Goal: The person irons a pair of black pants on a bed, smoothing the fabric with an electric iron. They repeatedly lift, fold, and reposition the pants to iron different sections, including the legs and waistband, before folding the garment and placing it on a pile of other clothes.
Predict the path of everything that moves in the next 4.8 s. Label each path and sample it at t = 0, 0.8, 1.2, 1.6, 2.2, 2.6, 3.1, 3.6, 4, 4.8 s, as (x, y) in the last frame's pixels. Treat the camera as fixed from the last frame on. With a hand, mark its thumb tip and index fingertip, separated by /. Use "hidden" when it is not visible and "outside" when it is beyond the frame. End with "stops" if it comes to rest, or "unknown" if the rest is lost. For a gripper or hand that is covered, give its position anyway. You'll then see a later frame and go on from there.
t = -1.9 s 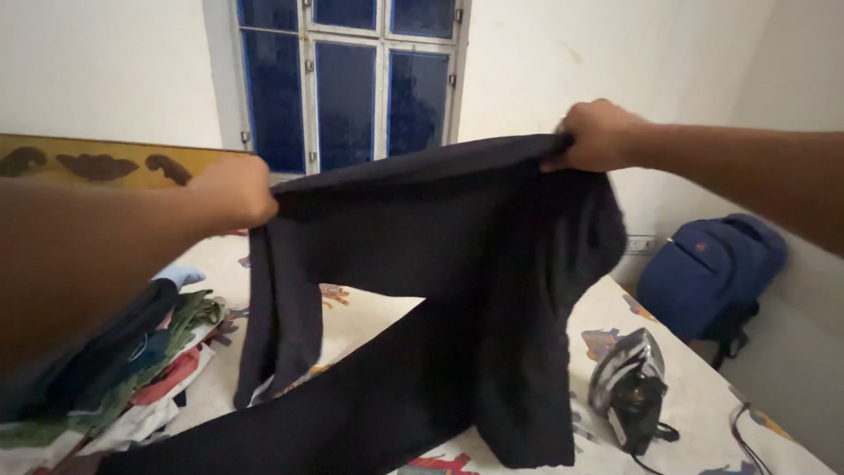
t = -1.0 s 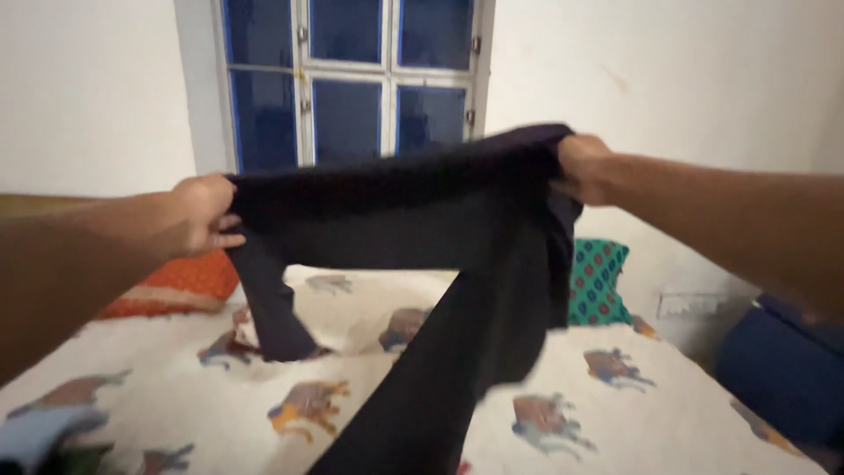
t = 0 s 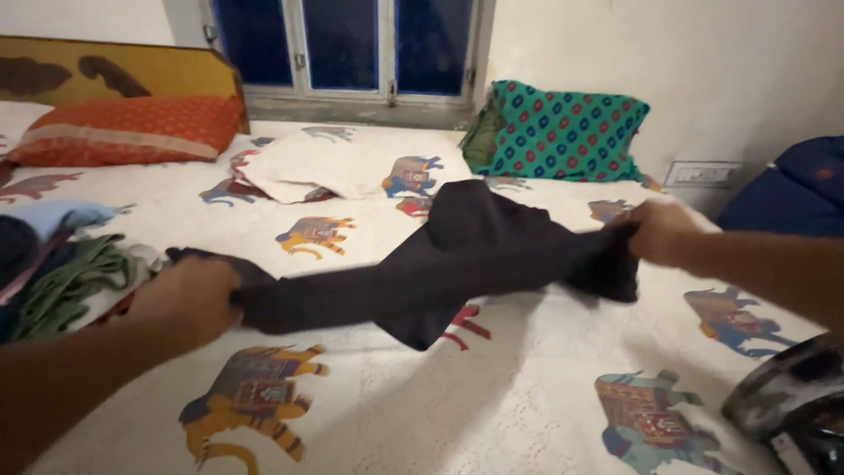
black drawstring pants: (448, 264) (433, 325) (453, 305) (431, 317) (397, 332) (391, 346) (381, 326) (391, 340) (389, 345) (412, 330)
left hand: (236, 315)/(231, 300) (225, 457)/(237, 432) (249, 394)/(254, 364) outside/(90, 454) outside outside outside outside outside (221, 448)/(212, 392)
right hand: (642, 242)/(610, 228) (521, 399)/(489, 340) (384, 443)/(386, 404) (428, 422)/(408, 415) outside/(229, 427) outside outside outside/(259, 430) (451, 454)/(437, 438) (493, 369)/(480, 329)

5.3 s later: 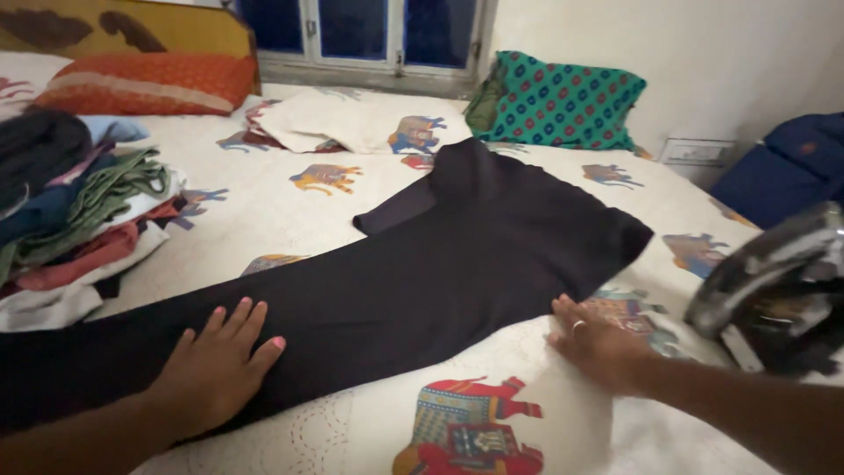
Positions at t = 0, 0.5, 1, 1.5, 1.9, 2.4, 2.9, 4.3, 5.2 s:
chrome and black electric iron: (778, 301) (778, 301) (803, 275) (650, 241) (585, 272) (537, 280) (484, 285) (372, 300) (294, 332)
left hand: (277, 350)/(256, 307) (364, 342)/(346, 284) (428, 320)/(413, 272) (461, 288)/(435, 251) (474, 301)/(448, 259) (394, 302)/(372, 261) (362, 295)/(341, 258) (217, 324)/(220, 287) (93, 359)/(112, 315)
right hand: (555, 336)/(561, 304) (745, 398)/(742, 400) (804, 284)/outside (642, 184)/(656, 210) (544, 212)/(568, 223) (491, 224)/(524, 245) (445, 228)/(480, 247) (318, 229)/(367, 253) (212, 281)/(286, 287)

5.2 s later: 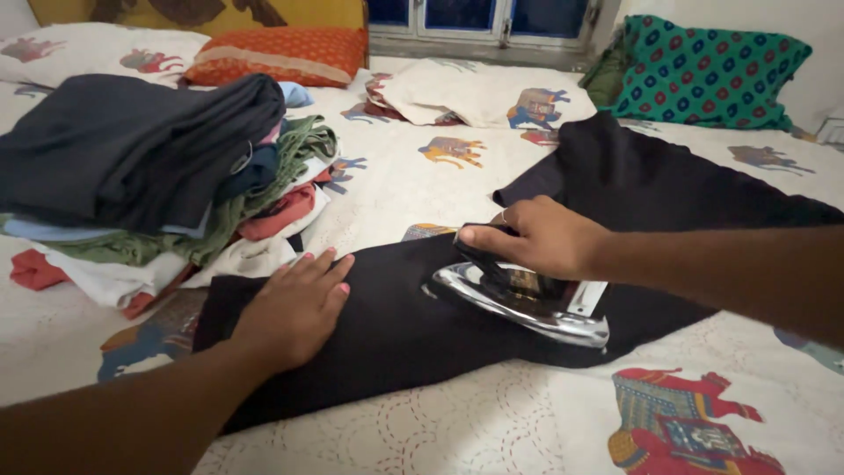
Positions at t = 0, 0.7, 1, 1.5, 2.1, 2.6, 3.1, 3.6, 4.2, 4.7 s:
chrome and black electric iron: (524, 290) (471, 296) (454, 309) (441, 296) (387, 300) (341, 303) (285, 314) (249, 330) (250, 348) (266, 408)
left hand: (342, 291)/(345, 258) (270, 322)/(280, 279) (244, 327)/(257, 286) (217, 336)/(226, 287) (194, 327)/(211, 286) (165, 319)/(182, 288) (164, 317)/(172, 285) (154, 321)/(168, 288) (153, 326)/(173, 288) (162, 337)/(182, 301)
right hand: (464, 235)/(501, 250) (418, 221)/(471, 251) (400, 247)/(450, 269) (386, 208)/(444, 246) (337, 218)/(399, 250) (286, 216)/(355, 249) (220, 236)/(309, 259) (186, 263)/(277, 279) (175, 276)/(269, 293) (168, 336)/(265, 334)

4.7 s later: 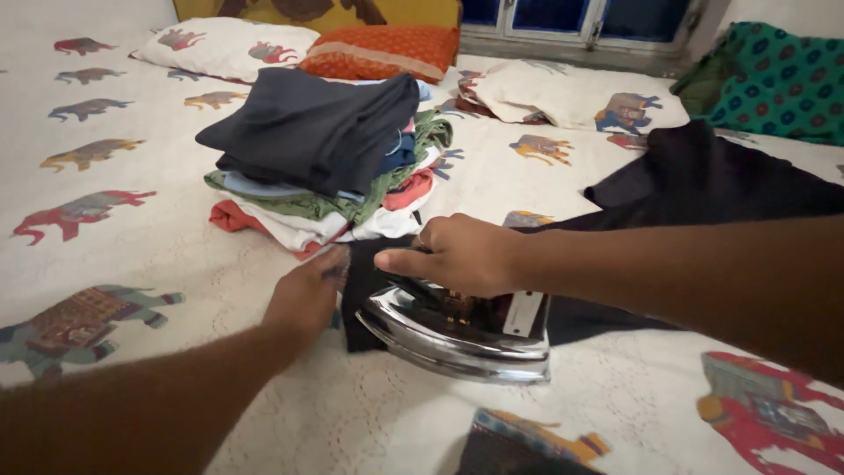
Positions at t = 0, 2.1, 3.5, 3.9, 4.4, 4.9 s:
black drawstring pants: (673, 244) (673, 244) (661, 271) (662, 257) (698, 274) (676, 272)
chrome and black electric iron: (459, 323) outside outside stops
left hand: (335, 272)/(344, 246) (351, 291)/(350, 280) (691, 290)/(678, 259) (682, 292)/(667, 260) (769, 170)/(758, 188) (741, 249)/(735, 223)
right hand: (382, 262)/(426, 276) outside outside outside (783, 223)/(764, 195) (828, 259)/(797, 235)

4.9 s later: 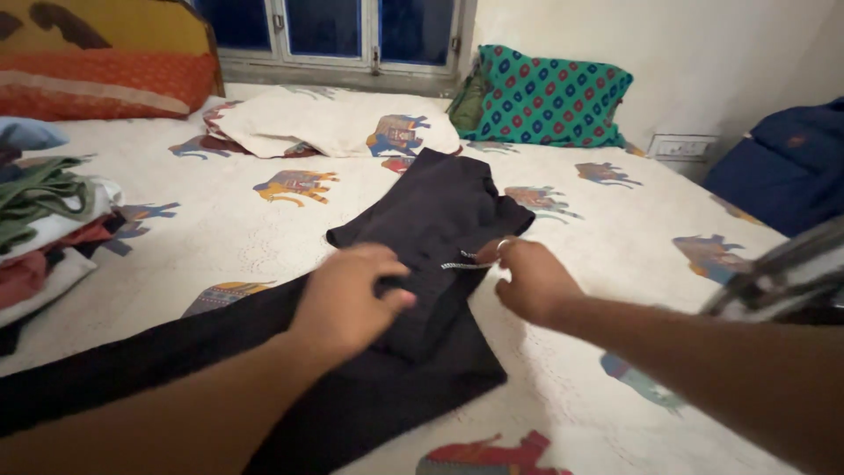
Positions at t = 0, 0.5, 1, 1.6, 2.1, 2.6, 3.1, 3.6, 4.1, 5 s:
black drawstring pants: (409, 317) (408, 297) (446, 261) (597, 139) outside outside outside outside outside outside
left hand: (411, 301)/(403, 270) (412, 301)/(408, 290) (494, 286)/(482, 277) unknown
right hand: (510, 283)/(484, 261) (487, 237)/(494, 259) (480, 194)/(475, 182) unknown

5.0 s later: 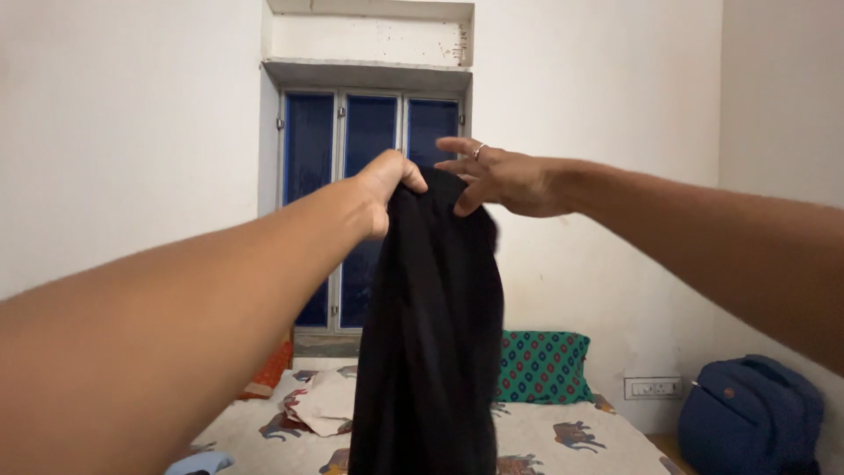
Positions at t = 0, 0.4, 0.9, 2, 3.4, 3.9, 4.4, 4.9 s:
black drawstring pants: (429, 363) (447, 349) (472, 299) (450, 299) (333, 370) outside outside outside
left hand: (420, 184)/(433, 189) (428, 165)/(433, 173) (437, 223)/(424, 220) (406, 209)/(405, 225) (320, 274)/(312, 284) (384, 427)/(374, 431) outside outside
right hand: (460, 213)/(446, 148) (479, 200)/(482, 183) (495, 124)/(490, 111) (517, 132)/(509, 114) (518, 236)/(530, 247) (528, 403)/(538, 399) (538, 466)/(564, 470) (550, 473)/(569, 460)

